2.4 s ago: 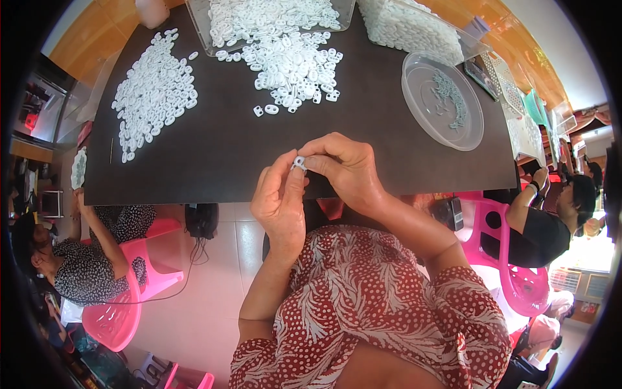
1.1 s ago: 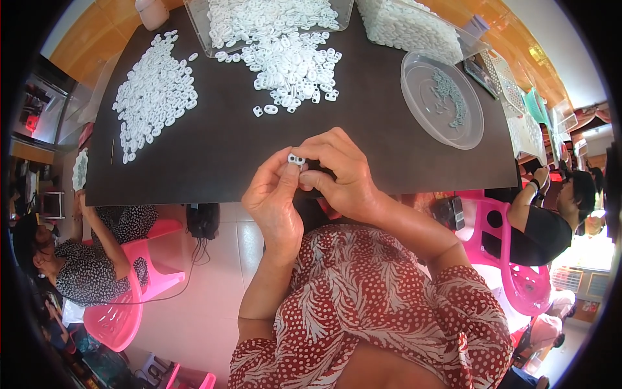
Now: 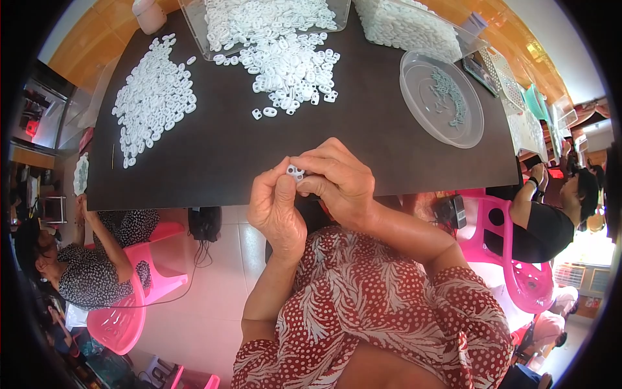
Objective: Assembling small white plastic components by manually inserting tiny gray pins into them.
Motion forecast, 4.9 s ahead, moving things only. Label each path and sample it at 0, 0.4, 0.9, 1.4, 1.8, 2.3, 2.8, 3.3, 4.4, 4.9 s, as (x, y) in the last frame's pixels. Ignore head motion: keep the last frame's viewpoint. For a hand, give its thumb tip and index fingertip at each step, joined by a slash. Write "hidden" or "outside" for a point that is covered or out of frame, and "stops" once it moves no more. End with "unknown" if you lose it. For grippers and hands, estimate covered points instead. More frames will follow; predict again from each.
white two-hole plastic cord lock: (294, 172) (294, 171) (294, 173) (294, 185) (297, 180) (413, 46) hidden hidden hidden hidden
white rectangular plastic insert: (257, 114) (257, 114) (257, 114) (257, 114) (257, 114) (257, 115) (268, 130) (283, 149) hidden (328, 172)
left hand: (285, 177)/(285, 163) (284, 177)/(286, 165) (281, 181)/(285, 167) (287, 195)/(285, 179) (287, 185)/(288, 171) (251, 125)/(252, 109) (248, 116)/(249, 114) (270, 148)/(274, 147) unknown
right hand: (302, 180)/(298, 159) (302, 179)/(298, 159) (298, 182)/(298, 162) (295, 189)/(300, 172) (297, 182)/(299, 170) (417, 49)/(419, 41) outside (435, 92)/(433, 92) (416, 90)/(415, 89) (430, 88)/(431, 86)

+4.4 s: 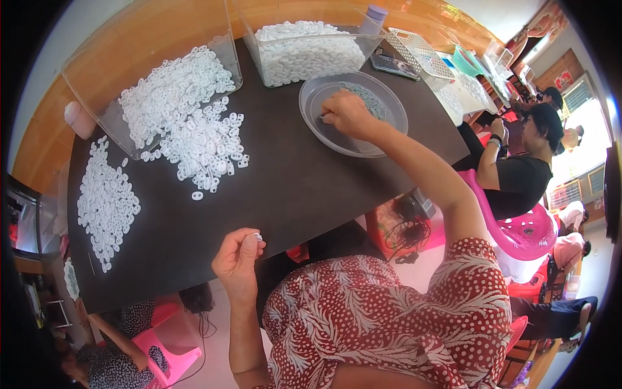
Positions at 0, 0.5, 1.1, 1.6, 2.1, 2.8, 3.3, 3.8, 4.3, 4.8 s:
white rectangular plastic insert: hidden (257, 237) (256, 237) (255, 238) (254, 239) (253, 241) (241, 233) (239, 240) (236, 243) (231, 246)
right hand: (328, 114)/(327, 114) (341, 107)/(342, 104) (332, 108)/(336, 111) (356, 108)/(355, 106) (353, 108)/(355, 108) (345, 107)/(349, 107) (304, 164)/(302, 158) (259, 228)/(257, 223) (255, 233)/(253, 226) (250, 236)/(248, 232)

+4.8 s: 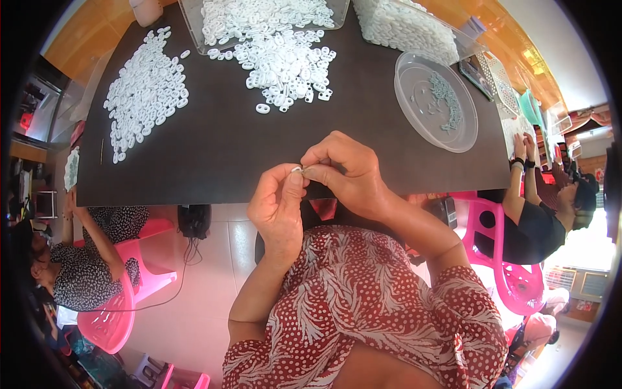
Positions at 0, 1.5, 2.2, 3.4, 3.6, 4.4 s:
white rectangular plastic insert: (296, 170) (260, 164) (275, 164) (279, 167) (280, 167) (287, 169)
white oval two-hole plastic shell: (262, 108) (257, 119) (287, 146) (279, 160) (279, 161) (285, 163)
tiny gray pin: (302, 170) (265, 159) (280, 158) hidden hidden hidden
left hand: (297, 173)/(298, 168) (257, 165)/(254, 153) (271, 165)/(270, 155) (278, 168)/(273, 155) (279, 169)/(272, 153) (286, 170)/(279, 153)
right hand: (310, 169)/(311, 164) (269, 119)/(269, 115) (294, 141)/(287, 138) (290, 159)/(284, 158) (290, 160)/(285, 159) (296, 158)/(292, 156)

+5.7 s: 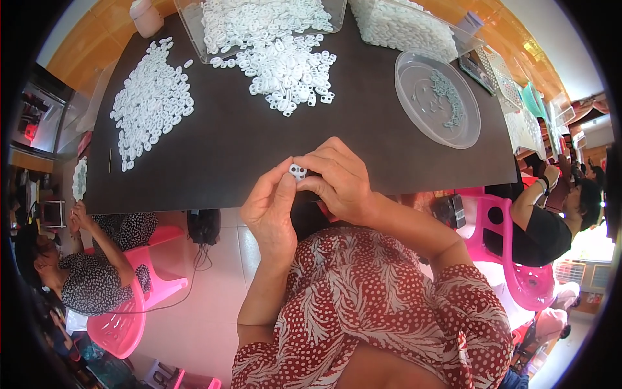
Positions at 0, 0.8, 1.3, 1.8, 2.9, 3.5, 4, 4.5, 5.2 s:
white rectangular plastic insert: (298, 175) (292, 180) (295, 185) (295, 188) hidden hidden hidden hidden hidden
white oval two-hole plastic shell: (297, 170) (291, 176) (295, 182) (295, 186) hidden hidden hidden hidden hidden
left hand: (286, 175)/(288, 160) (279, 184)/(282, 169) (285, 193)/(284, 175) (289, 193)/(286, 179) (292, 121)/(297, 105) (295, 117)/(299, 114) (288, 107)/(283, 105) (288, 121)/(285, 120) (318, 159)/(314, 155)
right hand: (299, 180)/(303, 160) (293, 188)/(298, 165) (293, 194)/(299, 171) (293, 193)/(299, 175) outside (431, 3)/(431, 3) (428, 91)/(427, 88) (433, 113)/(432, 112) (426, 110)/(426, 104)

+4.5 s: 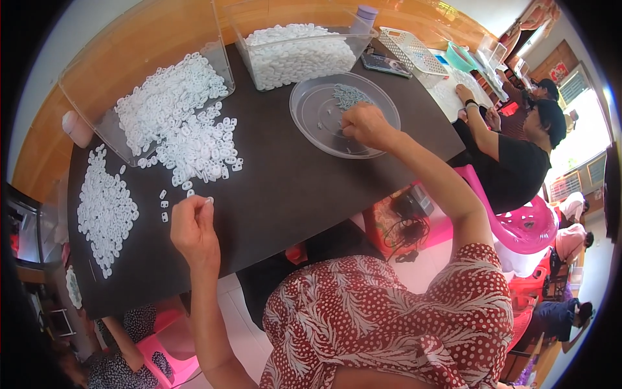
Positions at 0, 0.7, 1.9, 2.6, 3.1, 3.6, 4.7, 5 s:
white rectangular plastic insert: hidden (243, 225) hidden hidden (213, 219) (218, 233) (218, 244) (218, 246)
tiny gray pin: hidden hidden hidden hidden (223, 209) (221, 228) (224, 244) (225, 244)
left hand: (208, 203)/(205, 204) (243, 227)/(238, 225) (243, 208)/(240, 205) (195, 192)/(192, 188) (209, 218)/(207, 210) (216, 235)/(208, 225) (214, 247)/(216, 242) (214, 248)/(217, 244)
right hand: (347, 129)/(347, 127) (337, 130)/(335, 124) (250, 199)/(247, 191) (237, 192)/(230, 181) (228, 205)/(223, 190) (225, 225)/(221, 209) (229, 236)/(223, 221) unknown

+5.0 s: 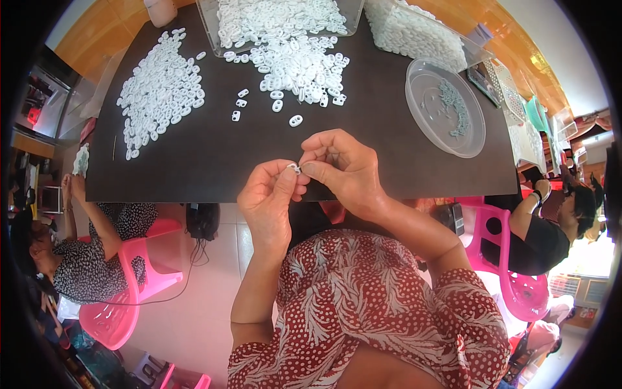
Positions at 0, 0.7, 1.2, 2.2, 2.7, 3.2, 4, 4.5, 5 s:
white rectangular plastic insert: (294, 167) (292, 169) (294, 169) (278, 163) (295, 164) (295, 165) (300, 163) (302, 166) (301, 174)
white oval two-hole plastic shell: (295, 121) (295, 121) (295, 121) (296, 124) (303, 149) (300, 154) (299, 158) (300, 160) (299, 169)
tiny gray pin: (300, 168) (298, 171) (299, 170) (284, 158) (298, 157) (297, 161) hidden hidden hidden
left hand: (290, 166)/(292, 165) (291, 170)/(294, 168) (293, 170)/(295, 169) (276, 161)/(275, 153) (292, 162)/(292, 153) (294, 165)/(292, 155) (293, 161)/(293, 152) (290, 164)/(292, 150) (289, 175)/(289, 163)

